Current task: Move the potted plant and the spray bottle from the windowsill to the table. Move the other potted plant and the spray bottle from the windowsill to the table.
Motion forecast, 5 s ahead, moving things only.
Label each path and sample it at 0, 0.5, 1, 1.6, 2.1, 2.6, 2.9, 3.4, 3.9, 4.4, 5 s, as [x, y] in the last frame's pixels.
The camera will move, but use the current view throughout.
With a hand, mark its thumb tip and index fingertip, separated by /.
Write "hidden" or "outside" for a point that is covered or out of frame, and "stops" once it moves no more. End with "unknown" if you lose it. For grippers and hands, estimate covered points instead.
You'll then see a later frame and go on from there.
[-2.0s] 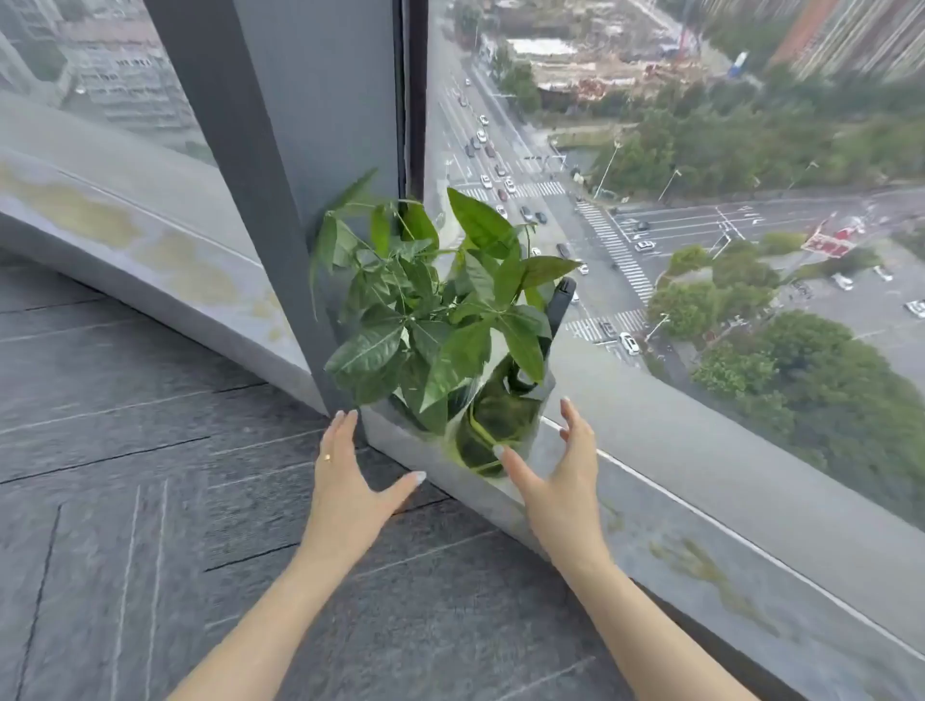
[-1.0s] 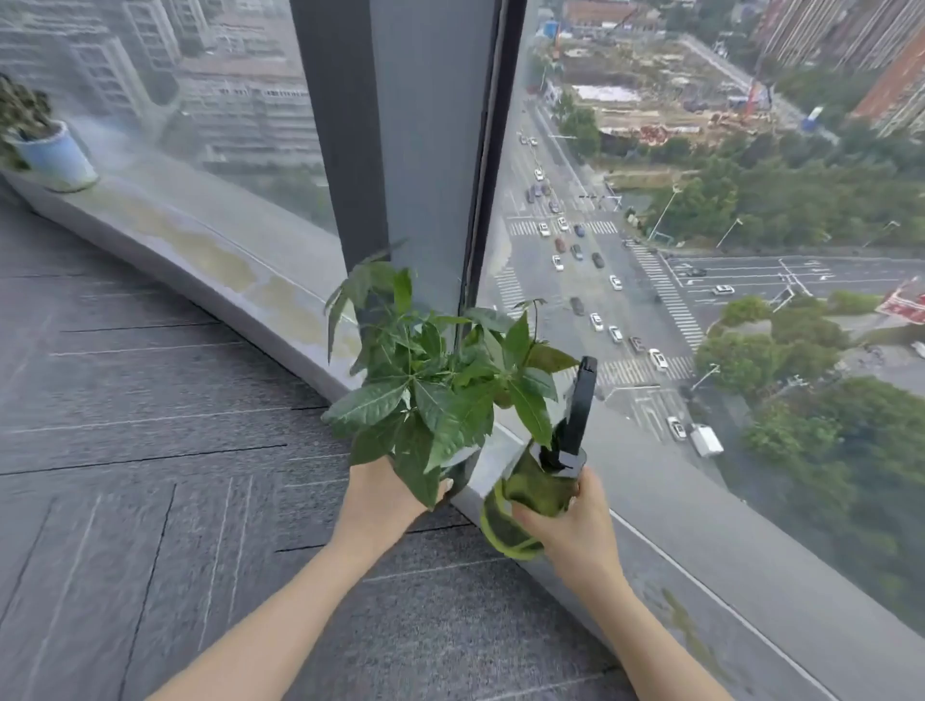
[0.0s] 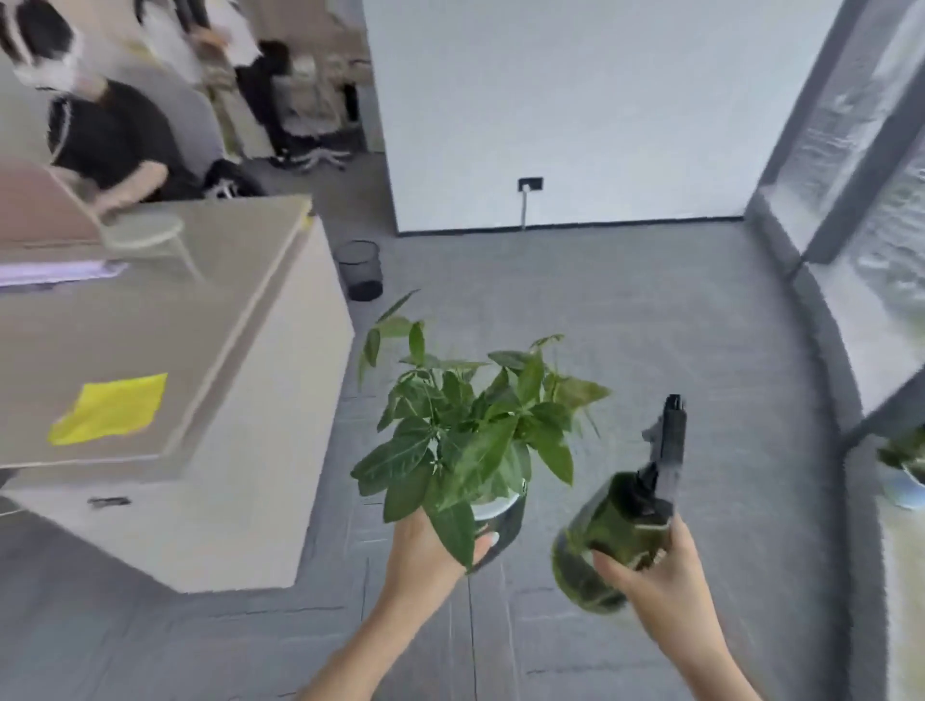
leafy green plant in dark pot: [465, 470] [141, 386] [63, 312] [62, 294] [71, 293] [63, 320] stops
green spray bottle with black trigger: [626, 523] [299, 386] [189, 306] [136, 289] [160, 301] [147, 316] stops
left hand: [502, 530]/[478, 495] [176, 424]/[141, 407] [103, 327]/[54, 312] [73, 308]/[59, 307] [88, 304]/[66, 292] [117, 312]/[69, 314] [306, 320]/[299, 301] [551, 340]/[557, 332] [736, 301]/[743, 295] [869, 326]/[874, 319] [881, 435]/[895, 421]
right hand: [585, 569]/[618, 518] [257, 416]/[288, 372] [156, 322]/[177, 295] [89, 295]/[121, 280] [118, 305]/[143, 288] [179, 288]/[222, 276] [378, 324]/[406, 318] [637, 382]/[655, 379] [816, 337]/[829, 339] [901, 382]/[911, 390] [887, 462]/[924, 491]

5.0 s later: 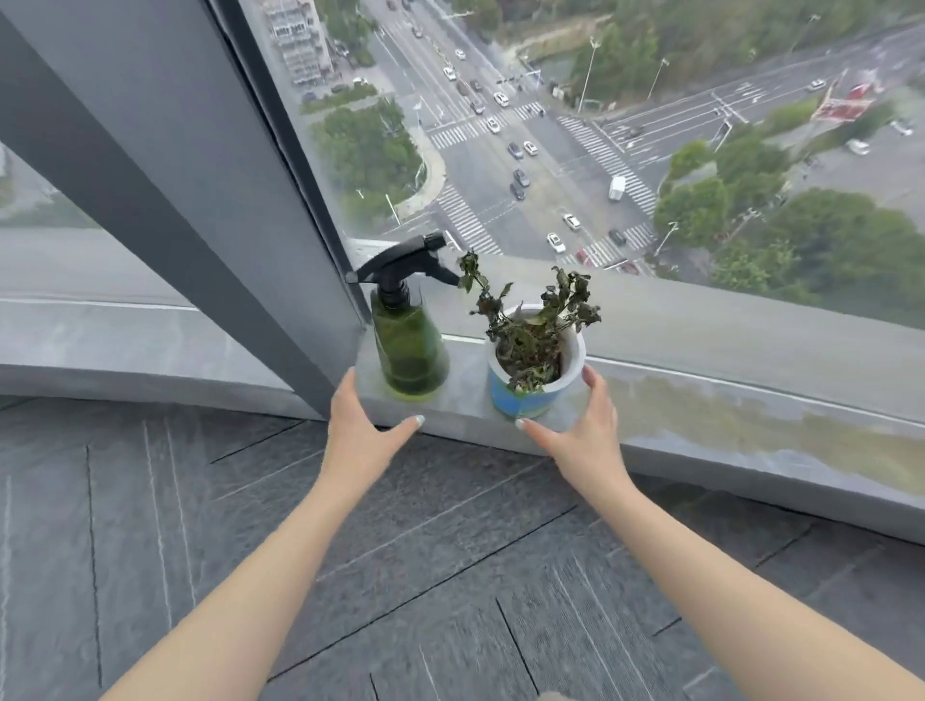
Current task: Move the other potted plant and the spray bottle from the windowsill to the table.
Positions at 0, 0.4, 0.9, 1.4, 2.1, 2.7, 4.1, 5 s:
left hand: [423, 411]/[355, 359] [439, 361]/[386, 324] [444, 368]/[402, 344] unknown
right hand: [518, 419]/[579, 364] [492, 395]/[558, 347] [498, 393]/[566, 344] unknown

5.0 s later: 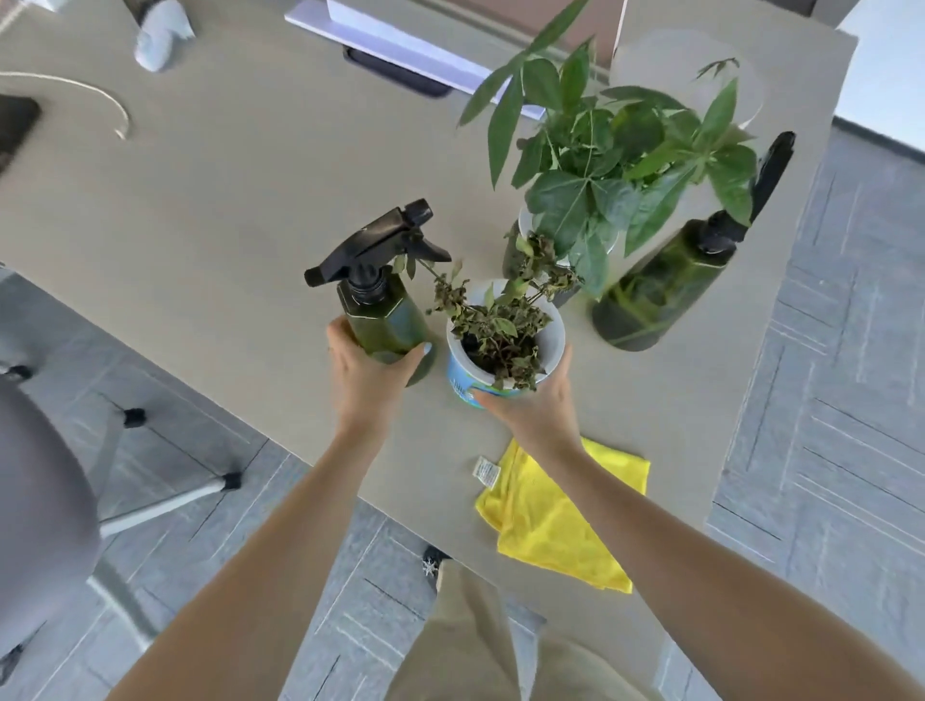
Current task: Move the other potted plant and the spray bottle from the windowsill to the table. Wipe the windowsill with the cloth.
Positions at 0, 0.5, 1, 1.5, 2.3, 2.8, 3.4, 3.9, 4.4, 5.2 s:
withered plant in blue and white pot: [503, 337] [493, 349] [492, 354] [492, 354] hidden hidden hidden hidden hidden hidden
yellow cloth: [564, 513] [564, 513] [563, 504] [765, 685] hidden hidden outside outside outside outside
left hand: [426, 346]/[367, 322] [429, 342]/[366, 311] [538, 502]/[511, 458] [698, 608]/[649, 540] unknown
right hand: [467, 391]/[528, 325] [463, 406]/[535, 336] [566, 465]/[584, 438] [811, 646]/[806, 660] unknown

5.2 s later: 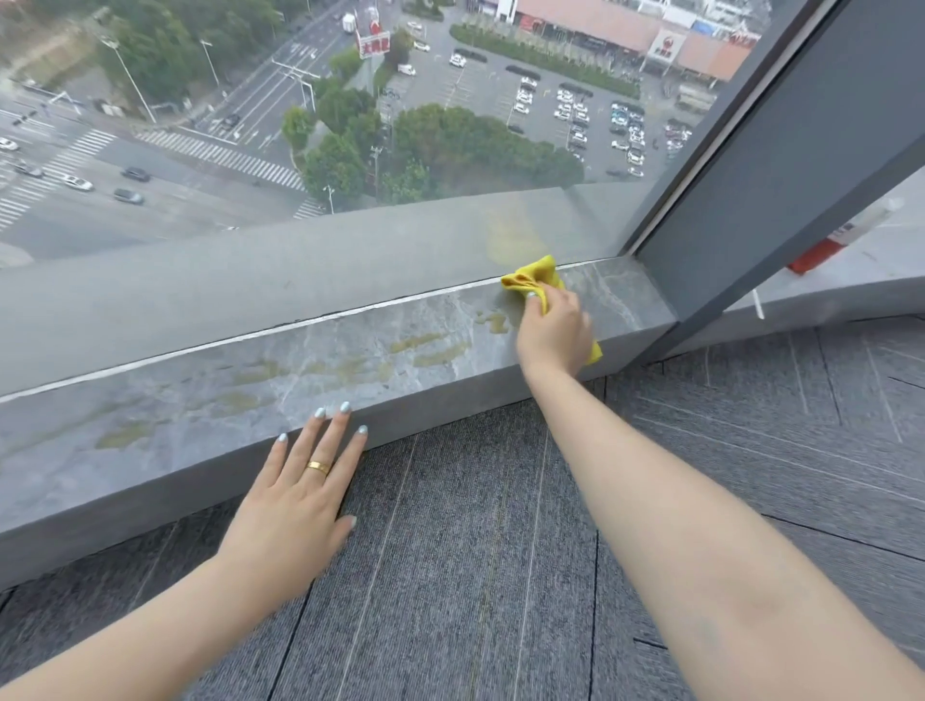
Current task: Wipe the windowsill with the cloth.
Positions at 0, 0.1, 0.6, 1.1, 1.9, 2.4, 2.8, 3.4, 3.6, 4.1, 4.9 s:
yellow cloth: [546, 301] [510, 307] [478, 275] [430, 335] [173, 398] [132, 413] outside outside outside outside outside
left hand: [345, 536]/[351, 430] [343, 540]/[348, 434] [286, 545]/[274, 445] [181, 576]/[150, 486] [106, 625]/[30, 533] [96, 630]/[36, 533] [3, 654]/outside outside outside outside outside
right hand: [539, 295]/[539, 283] [502, 303]/[502, 292] [497, 276]/[486, 269] [397, 350]/[412, 305] [189, 396]/[151, 358] [79, 439]/[111, 372] outside outside outside outside outside

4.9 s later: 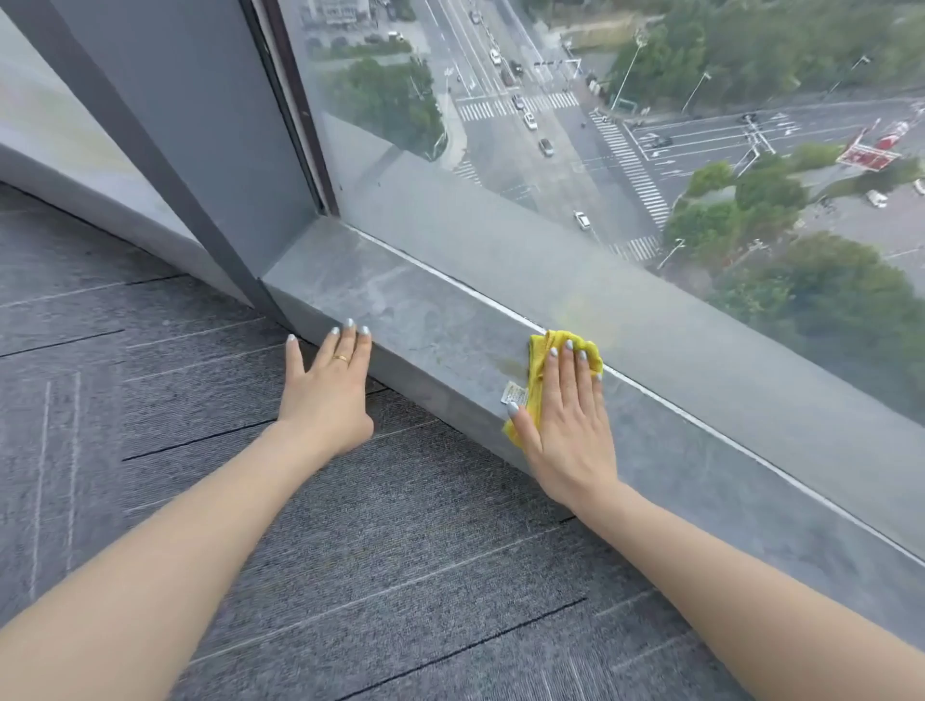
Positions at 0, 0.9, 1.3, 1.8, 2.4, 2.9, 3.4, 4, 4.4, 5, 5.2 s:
yellow cloth: [558, 383] [354, 267] [462, 348] [583, 421] [481, 601] hidden hidden hidden hidden outside outside
left hand: [352, 405]/[362, 319] [359, 399]/[359, 316] [318, 416]/[321, 338] [361, 425]/[367, 361] [327, 652]/[359, 590] unknown
right hand: [516, 404]/[556, 343] [339, 287]/[325, 242] [455, 368]/[440, 323] [550, 464]/[564, 399] [496, 600]/[447, 516] unknown

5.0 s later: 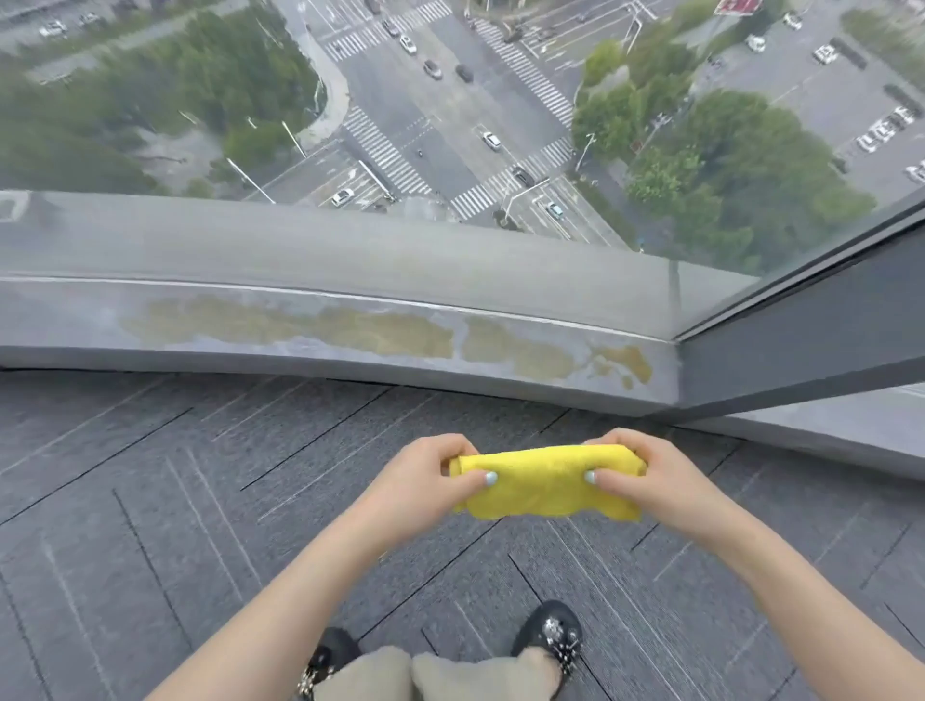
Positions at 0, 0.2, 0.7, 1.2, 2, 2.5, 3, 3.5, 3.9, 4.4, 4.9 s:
yellow cloth: [546, 481] [588, 458] [642, 372] [635, 365] [526, 353] [531, 344] [642, 374] [497, 345] [412, 332] [364, 323] [407, 329]
left hand: [493, 475]/[479, 481] [550, 449]/[547, 456] [627, 397]/[626, 391] [557, 418]/[565, 407] [391, 398]/[404, 384] [418, 418]/[417, 374] [428, 421]/[422, 376] [406, 417]/[412, 400] [362, 420]/[373, 413] [328, 412]/[326, 397] [315, 400]/[319, 377]
right hand: [588, 483]/[586, 472] [615, 436]/[618, 418] [665, 340]/[671, 328] [607, 357]/[642, 336] [480, 368]/[518, 321] [534, 363]/[523, 334] [632, 388]/[653, 354] [481, 373]/[495, 326] [395, 360]/[407, 316] [345, 350]/[351, 308] [410, 331]/[411, 297]

